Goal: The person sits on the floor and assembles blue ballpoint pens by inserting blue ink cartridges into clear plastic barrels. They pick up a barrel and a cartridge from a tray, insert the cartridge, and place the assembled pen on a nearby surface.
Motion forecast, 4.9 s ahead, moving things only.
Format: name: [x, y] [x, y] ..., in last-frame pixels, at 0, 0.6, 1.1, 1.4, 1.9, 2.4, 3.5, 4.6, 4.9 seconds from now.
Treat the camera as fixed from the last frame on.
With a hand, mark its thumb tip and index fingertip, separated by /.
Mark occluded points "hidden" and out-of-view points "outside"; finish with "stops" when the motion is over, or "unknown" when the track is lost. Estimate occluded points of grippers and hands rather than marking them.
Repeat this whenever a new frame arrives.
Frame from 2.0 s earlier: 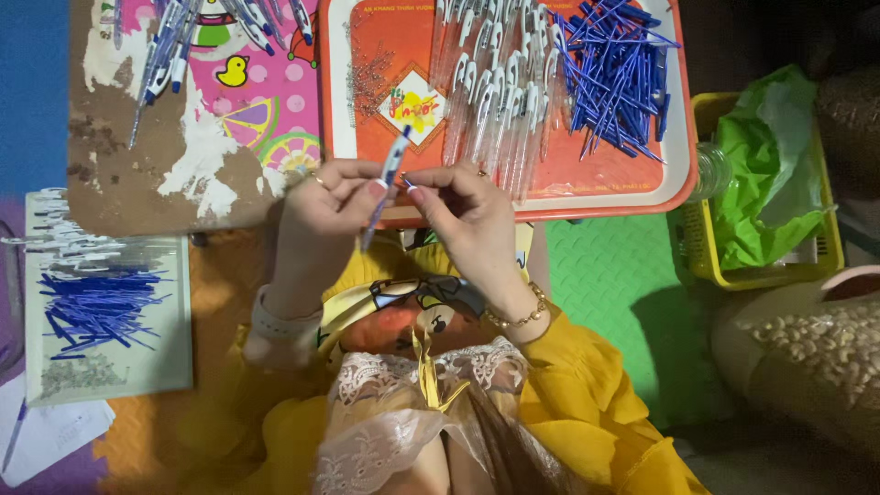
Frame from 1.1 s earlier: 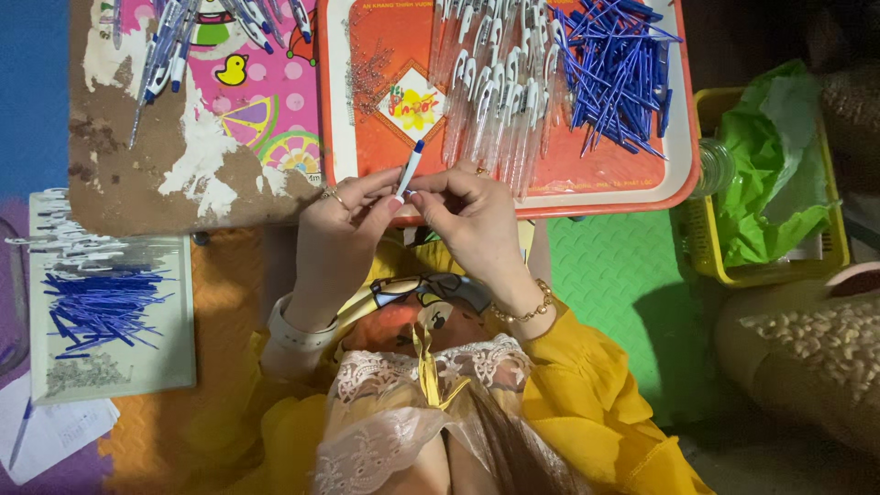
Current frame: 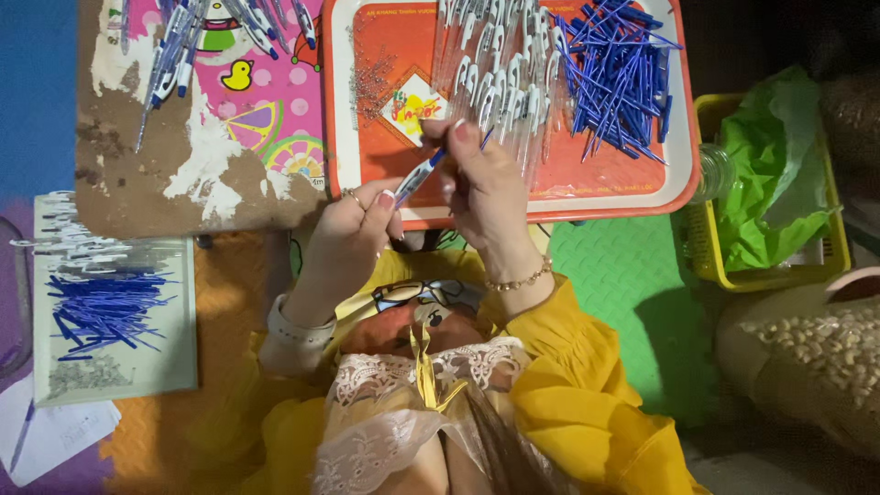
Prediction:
clear pen barrel with white clip: [408, 187] [382, 188] [391, 138] [363, 149] [339, 144] [410, 152] [414, 169] [505, 31] hidden
blue ink cartridge: hidden hidden hidden [462, 137] [420, 166] [420, 166] hidden hidden hidden
blue pen plunger: [439, 155] [509, 108] [419, 177] [421, 171] [471, 167] [564, 188] [506, 206] [663, 47] hidden
thin blue stick: [487, 138] [537, 137] [440, 221] [472, 218] [526, 212] [584, 205] [527, 217] hidden hidden
left hand: [383, 200]/[406, 189] [371, 191]/[396, 203] [374, 144]/[385, 131] [366, 159]/[353, 147] [335, 159]/[336, 134] [405, 164]/[403, 150] [391, 165]/[382, 170] [505, 60]/[496, 14] [391, 112]/[395, 95]
right hand: [460, 121]/[432, 124] [552, 84]/[524, 86] [443, 141]/[417, 156] [431, 143]/[425, 145] [472, 155]/[467, 137] [540, 188]/[540, 170] [484, 214]/[485, 203] [653, 46]/[663, 37] [577, 135]/[576, 119]

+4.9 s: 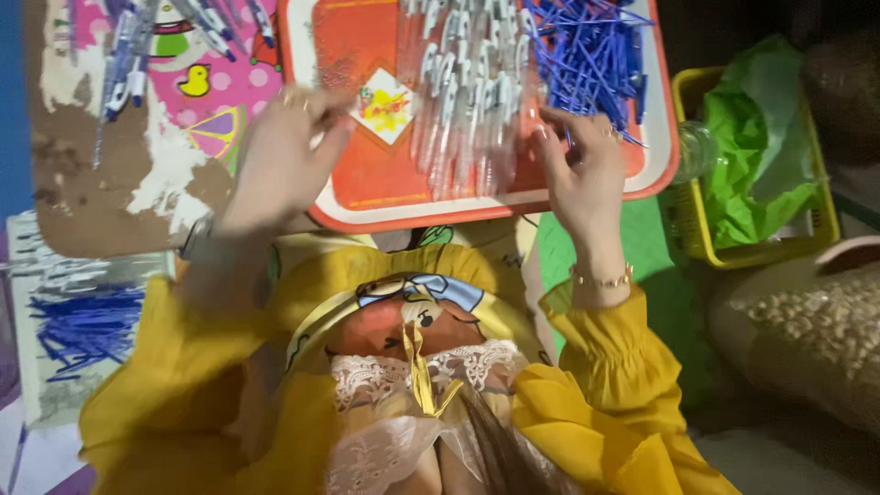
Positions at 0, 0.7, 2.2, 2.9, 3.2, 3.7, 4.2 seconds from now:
clear pen barrel with white clip: hidden hidden [372, 192] [378, 203] [379, 200] [391, 212] [377, 191]
blue pen plunger: hidden hidden [394, 155] [394, 161] [396, 157] [423, 176] [451, 195]
thin blue stick: hidden hidden [392, 209] [423, 196] [435, 191] [454, 184] [500, 182]
left hand: [348, 118]/[353, 99] [337, 153]/[324, 144] [376, 231]/[362, 204] [383, 233]/[368, 208] [377, 228]/[367, 206] [390, 236]/[390, 216] [363, 205]/[366, 184]
right hand: [542, 129]/[541, 111] [535, 150]/[529, 144] [395, 214]/[392, 198] [390, 217]/[388, 203] [389, 211]/[386, 197] [414, 171]/[400, 164] [464, 158]/[457, 166]

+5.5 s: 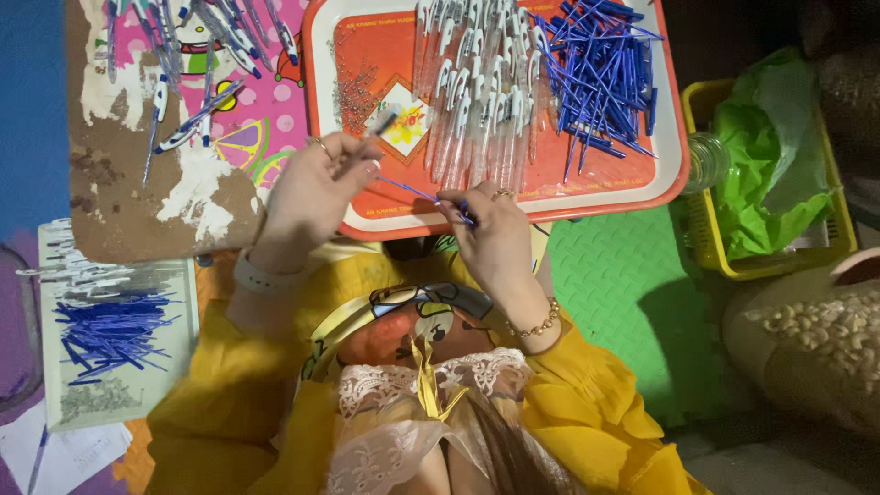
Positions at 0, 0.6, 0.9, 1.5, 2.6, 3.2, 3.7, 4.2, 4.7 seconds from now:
clear pen barrel with white clip: [371, 139] [425, 91] [468, 85] hidden hidden hidden hidden hidden hidden
clear pen barrel with white clip: [197, 118] [197, 118] [197, 118] [197, 118] [414, 200] [423, 198] [424, 203] [420, 204] [428, 224]
blue pen plunger: hidden hidden hidden hidden hidden [440, 162] [443, 172] [439, 168] [471, 181]
left hand: [377, 174]/[380, 157] [420, 126]/[427, 105] [488, 98]/[470, 65] [295, 84]/[313, 69] [404, 203]/[398, 194] [422, 230]/[413, 213] [417, 228]/[404, 217] [415, 227]/[404, 221] [407, 235]/[418, 234]
right hand: [442, 208]/[440, 198] [643, 74]/[665, 53] [580, 149]/[579, 128] [582, 145]/[573, 136] [458, 192]/[454, 177] [429, 221]/[429, 202] [428, 221]/[428, 209] [427, 221]/[425, 211] [502, 152]/[477, 152]

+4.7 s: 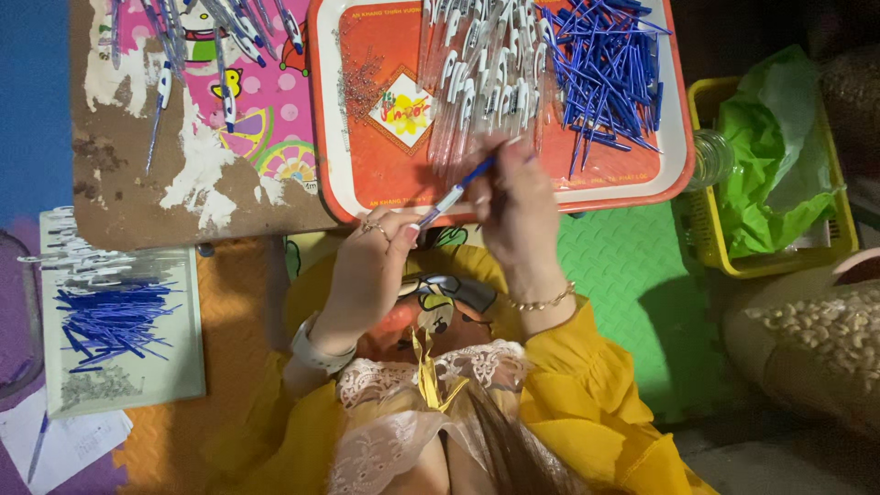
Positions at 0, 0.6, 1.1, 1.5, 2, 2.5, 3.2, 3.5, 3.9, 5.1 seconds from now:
clear pen barrel with white clip: [433, 214] [390, 169] [321, 174] [372, 148] [342, 67] [477, 73] hidden hidden hidden hidden
clear pen barrel with white clip: [224, 88] [224, 88] [224, 88] [224, 88] [224, 88] [224, 88] [224, 88] [215, 63] [303, 144] [420, 181]
blue ink cartridge: hidden hidden [409, 163] [429, 168] [596, 147] hidden hidden hidden hidden hidden
blue pen plunger: [477, 172] [415, 198] [480, 175] [484, 180] [666, 168] hidden hidden hidden hidden hidden
thin blue stick: hidden [449, 214] [513, 174] [517, 179] [694, 174] hidden hidden hidden hidden [426, 196]
left hand: [412, 225]/[423, 225] [371, 163]/[372, 156] [305, 186]/[306, 165] [376, 170]/[379, 155] [349, 92]/[360, 77] [492, 91]/[476, 118] [193, 73]/[196, 56] [218, 95]/[212, 61] [313, 142]/[318, 120] [403, 196]/[408, 176]
right hand: [509, 142]/[484, 143] [433, 164]/[411, 193] [473, 152]/[475, 165] [474, 155]/[475, 169] [664, 143]/[650, 152] [637, 61]/[654, 41] [632, 107]/[626, 110] [622, 113]/[617, 114] [588, 123]/[584, 123] [432, 196]/[428, 184]

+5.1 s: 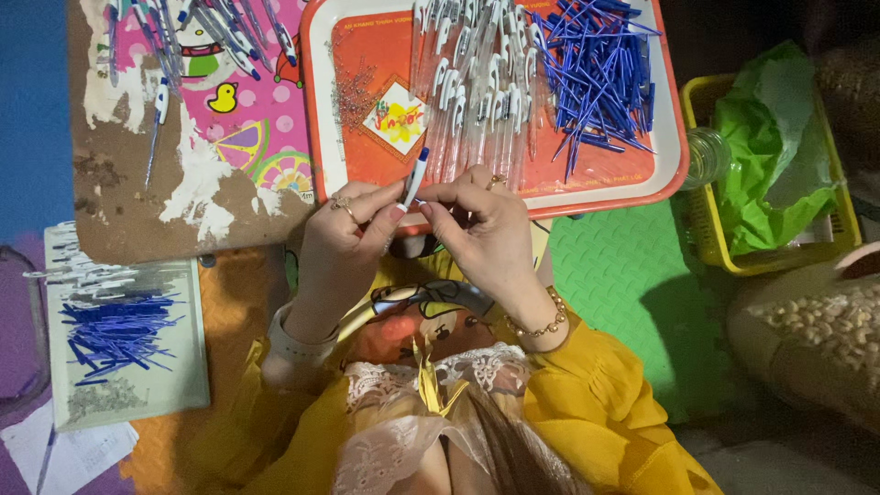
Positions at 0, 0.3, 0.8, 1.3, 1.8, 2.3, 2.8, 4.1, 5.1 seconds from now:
clear pen barrel with white clip: [411, 188] [408, 185] [414, 211] [414, 218] [397, 201] [335, 145] [322, 138] hidden hidden
clear pen barrel with white clip: [157, 127] [157, 127] [157, 127] [157, 127] [157, 127] [157, 127] [157, 127] [157, 127] [195, 118]
blue ink cartridge with plunger: [424, 154] [423, 147] [446, 184] [447, 186] [475, 162] [500, 157] [541, 163] hidden hidden
thin blue stick: [419, 202] [448, 186] [493, 160] hidden hidden hidden hidden hidden hidden
left hand: [398, 203]/[402, 183] [396, 206]/[399, 182] [390, 218]/[417, 210] [391, 220]/[422, 214] [369, 208]/[387, 196] [328, 154]/[331, 140] [303, 138]/[308, 130] [335, 182]/[356, 142] [210, 133]/[198, 105]
right hand: [426, 203]/[421, 191] [422, 200]/[419, 189] [465, 153]/[439, 158] [462, 154]/[441, 174] [553, 130]/[520, 128] [589, 129]/[556, 128] [627, 144]/[599, 144] outside/[660, 11] [604, 130]/[596, 113]

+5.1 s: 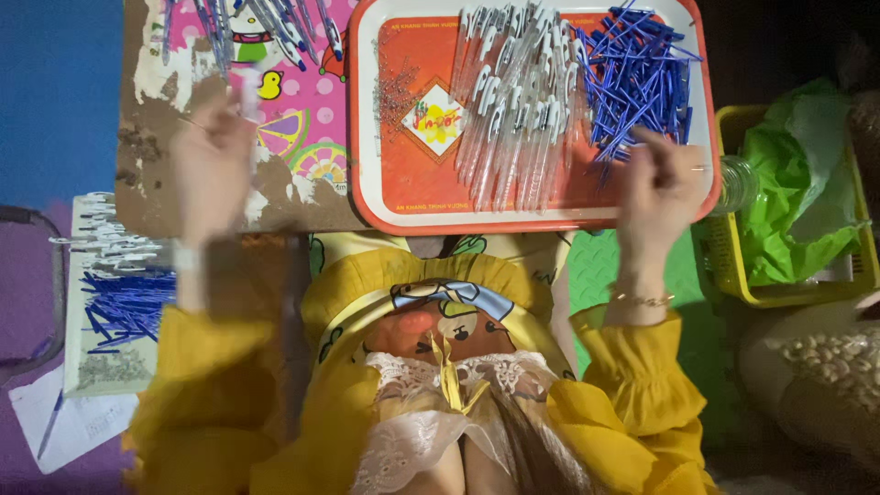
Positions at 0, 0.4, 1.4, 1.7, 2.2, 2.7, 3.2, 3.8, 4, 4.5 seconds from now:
clear pen barrel with white clip: [245, 104] [428, 211] [438, 201] [430, 209] [454, 229] [409, 192] [378, 116] [441, 105] [499, 96] hidden
blue ink cartridge with plunger: hidden [436, 157] [448, 168] [434, 157] [495, 189] [503, 183] [555, 182] [636, 189] [651, 191] hidden
left hand: [255, 120]/[246, 92] [430, 217]/[441, 189] [426, 219]/[431, 185] [437, 217]/[437, 183] [428, 233]/[452, 221] [386, 205]/[405, 184] [351, 124]/[378, 96] [401, 135]/[442, 120] [490, 145]/[507, 103] [497, 146]/[508, 120]
right hand: [641, 149]/[634, 131] [452, 212]/[452, 197] [448, 215]/[444, 206] [445, 214]/[441, 197] [544, 159]/[505, 159] [591, 163]/[563, 155] [645, 174]/[619, 165] [693, 183]/[654, 174] [692, 190]/[662, 187] [657, 128]/[637, 126]

